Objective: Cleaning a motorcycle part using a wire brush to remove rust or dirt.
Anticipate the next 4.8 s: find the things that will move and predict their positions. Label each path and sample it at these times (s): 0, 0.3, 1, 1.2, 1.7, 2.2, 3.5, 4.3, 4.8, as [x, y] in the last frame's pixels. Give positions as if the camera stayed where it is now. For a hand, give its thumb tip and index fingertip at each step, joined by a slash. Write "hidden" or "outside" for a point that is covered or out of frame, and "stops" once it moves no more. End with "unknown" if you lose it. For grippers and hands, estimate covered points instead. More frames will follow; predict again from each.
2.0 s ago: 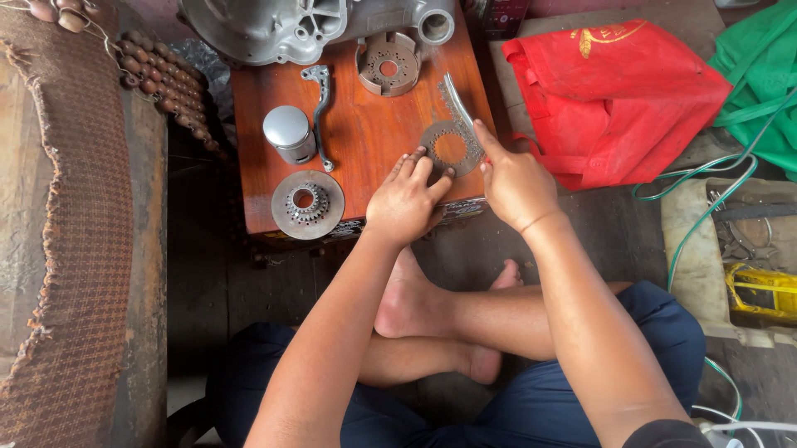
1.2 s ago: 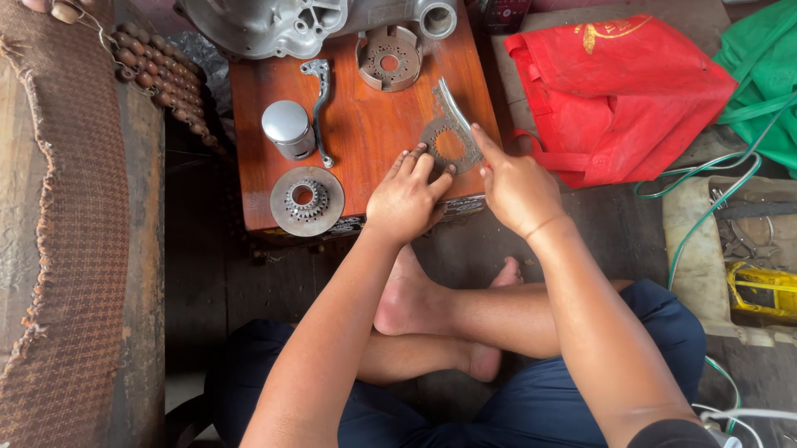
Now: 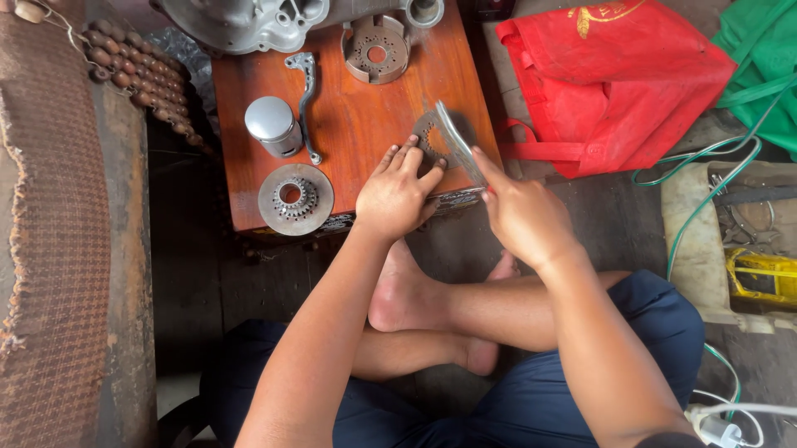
red-handled wire brush: [467, 148] [456, 140] [462, 160] [470, 143] [468, 141] [465, 94] [455, 128] [462, 156] [518, 158]
left hand: [431, 204]/[437, 165] [432, 204]/[426, 169] [429, 205]/[425, 170] [432, 204]/[429, 167] [430, 203]/[428, 166] [429, 202]/[429, 164] [426, 210]/[430, 167] [427, 203]/[422, 151] [427, 214]/[421, 160]
right hand: [494, 200]/[475, 152] [480, 194]/[463, 146] [488, 214]/[474, 165] [496, 194]/[480, 150] [492, 194]/[476, 147] [485, 146]/[472, 99] [475, 177]/[461, 129] [478, 209]/[469, 160] [522, 211]/[527, 162]

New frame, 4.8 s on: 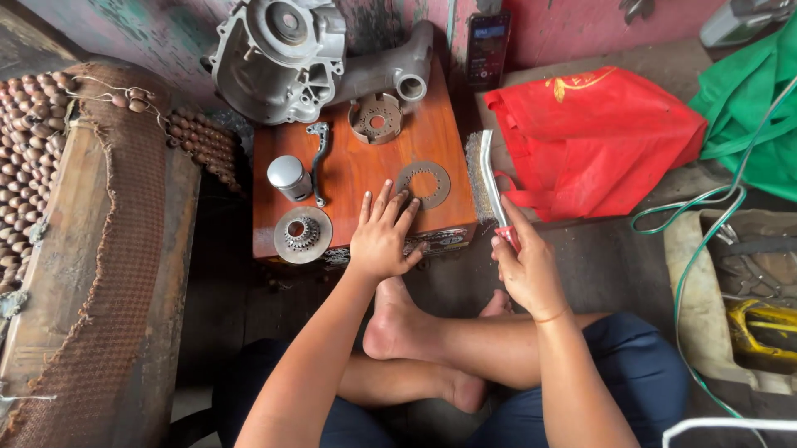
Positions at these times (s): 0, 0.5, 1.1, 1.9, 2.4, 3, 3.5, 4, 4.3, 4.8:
red-handled wire brush: [494, 198] [498, 191] [510, 183] [489, 208] [480, 161] [536, 238] [488, 163] [522, 231] [491, 173] [496, 229]
flat toothed metal ring: [423, 184] [404, 191] [459, 197] [462, 193] [464, 190] stops
left hand: [422, 247]/[416, 200] [408, 207]/[393, 169] [461, 221]/[446, 175] [476, 211]/[458, 171] stops
right hand: [500, 245]/[503, 201] [501, 239]/[505, 196] [513, 232]/[519, 190] [507, 252]/[499, 215] [493, 202]/[490, 169] [553, 290]/[543, 247] [503, 202]/[495, 166] [536, 280]/[528, 238] [506, 215]/[497, 182] [515, 282]/[502, 238]

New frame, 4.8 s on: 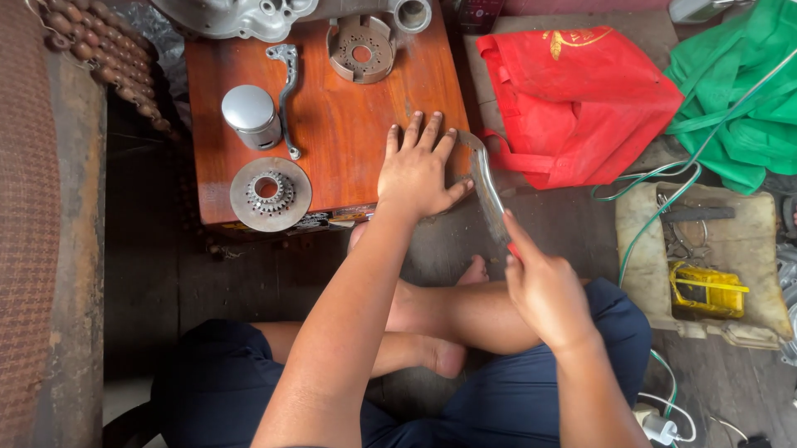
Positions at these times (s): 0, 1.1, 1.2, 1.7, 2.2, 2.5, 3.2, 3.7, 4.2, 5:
red-handled wire brush: [498, 205] [495, 185] [489, 158] [489, 166] [488, 151] [482, 136] [495, 140] [522, 229] [484, 167] [484, 177]
right hand: [519, 265]/[505, 215] [513, 239]/[502, 189] [505, 212]/[496, 165] [502, 225]/[495, 174] [502, 204]/[495, 157] [492, 190]/[489, 144] [502, 193]/[500, 147] [537, 283]/[530, 238] [488, 213]/[500, 191] [479, 200]/[485, 212]

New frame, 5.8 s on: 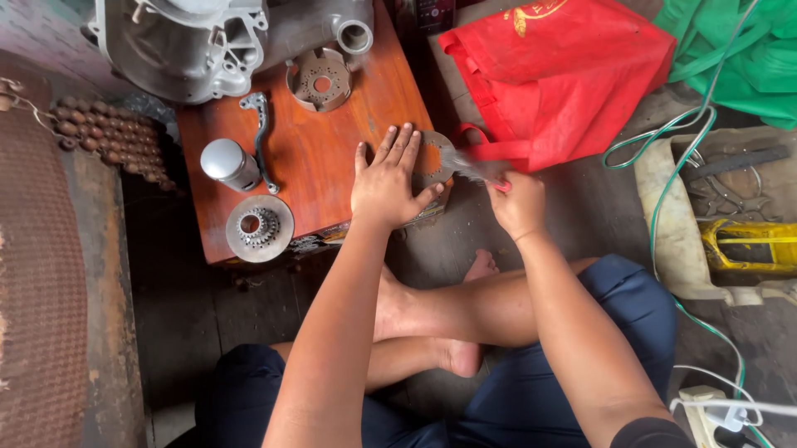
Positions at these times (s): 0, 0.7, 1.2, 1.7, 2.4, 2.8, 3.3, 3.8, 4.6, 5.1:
red-handled wire brush: [476, 172] [502, 143] [452, 149] [425, 111] [436, 152] [444, 166] [443, 165] [439, 156] [438, 155] [430, 136]
flat toothed metal ring: [426, 159] [427, 160] [411, 152] [416, 154] stops
left hand: [439, 188]/[415, 133] [434, 190]/[411, 137] [417, 178]/[397, 139] [422, 179]/[403, 140] [428, 184]/[397, 137] stops
right hand: [491, 183]/[498, 194] [497, 179]/[509, 178] [479, 199]/[465, 155] [449, 152]/[436, 114] [464, 195]/[445, 154] [468, 214]/[451, 168] [467, 210]/[452, 167] [464, 203]/[451, 160] [462, 201]/[448, 157] [454, 179]/[437, 137]

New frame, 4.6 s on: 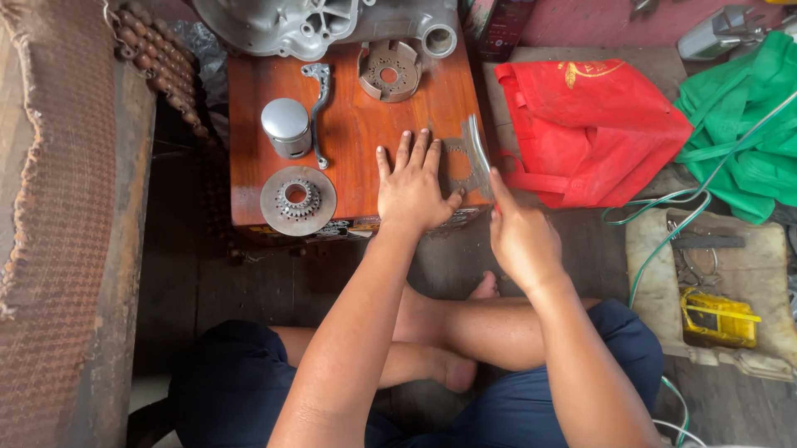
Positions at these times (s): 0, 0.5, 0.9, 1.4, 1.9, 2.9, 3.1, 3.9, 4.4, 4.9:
red-handled wire brush: [486, 168] [481, 148] [484, 144] [496, 182] [497, 185] [495, 170] [504, 205] [492, 181] [480, 113] [499, 205]
right hand: [500, 216]/[493, 172] [495, 195]/[485, 151] [495, 194]/[490, 150] [514, 230]/[502, 189] [515, 238]/[504, 192] [506, 221]/[498, 177] [522, 257]/[510, 210] [508, 232]/[496, 187] [488, 158]/[483, 114] [515, 257]/[506, 210]

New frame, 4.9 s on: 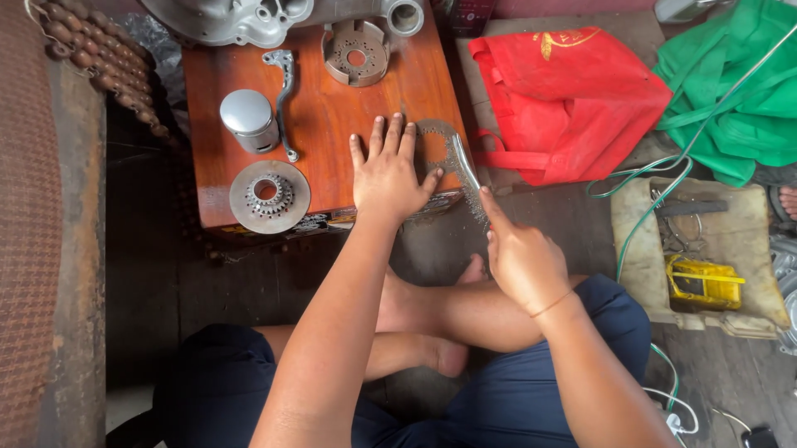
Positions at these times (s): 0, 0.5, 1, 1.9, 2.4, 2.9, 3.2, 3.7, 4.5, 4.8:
red-handled wire brush: [476, 187] [436, 94] [480, 183] [478, 192] [445, 101] [490, 183] [446, 81] [475, 185] [471, 167] [479, 164]
right hand: [495, 238]/[483, 191] [456, 138]/[444, 95] [504, 234]/[487, 186] [504, 244]/[485, 195] [463, 155]/[451, 106] [521, 233]/[498, 188] [464, 128]/[453, 81] [500, 233]/[483, 185] [494, 218]/[478, 172] [501, 211]/[485, 169]

